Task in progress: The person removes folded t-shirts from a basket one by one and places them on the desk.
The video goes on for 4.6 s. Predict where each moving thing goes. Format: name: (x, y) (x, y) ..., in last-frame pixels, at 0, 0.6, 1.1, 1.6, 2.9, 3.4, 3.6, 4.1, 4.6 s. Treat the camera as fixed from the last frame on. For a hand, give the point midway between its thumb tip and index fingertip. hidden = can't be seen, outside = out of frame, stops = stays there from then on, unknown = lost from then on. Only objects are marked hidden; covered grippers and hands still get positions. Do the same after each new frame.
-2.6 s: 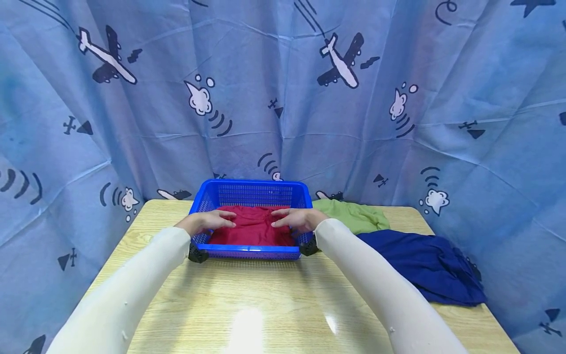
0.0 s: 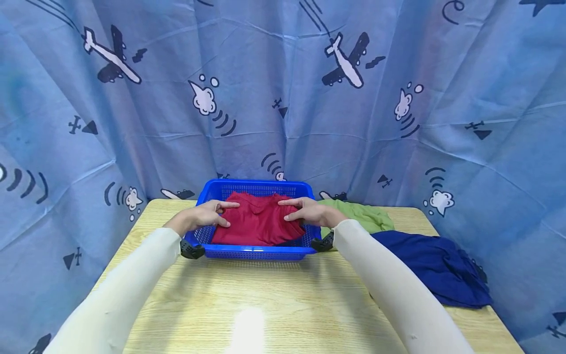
folded red t-shirt: (257, 219) (264, 208) (282, 205) (297, 202) (340, 209) (358, 216) (364, 219) (382, 230) (389, 240)
left hand: (245, 216) (245, 201) (261, 196) (274, 194) (312, 200) (330, 207) (336, 211) (352, 220) (359, 229)
right hand: (291, 212) (303, 198) (325, 193) (341, 191) (383, 197) (402, 203) (408, 208) (426, 218) (433, 227)

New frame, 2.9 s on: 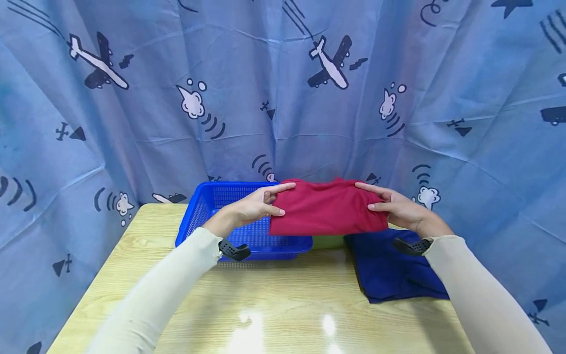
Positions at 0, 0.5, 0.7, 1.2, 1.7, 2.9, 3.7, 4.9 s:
folded red t-shirt: (327, 207) (345, 213) (351, 216) (368, 226) (376, 235) (377, 259) (362, 271) (355, 279)
left hand: (300, 199) (318, 205) (323, 209) (339, 217) (346, 226) (347, 254) (331, 268) (326, 278)
right hand: (369, 194) (387, 200) (393, 204) (410, 213) (417, 222) (414, 241) (401, 258) (395, 270)

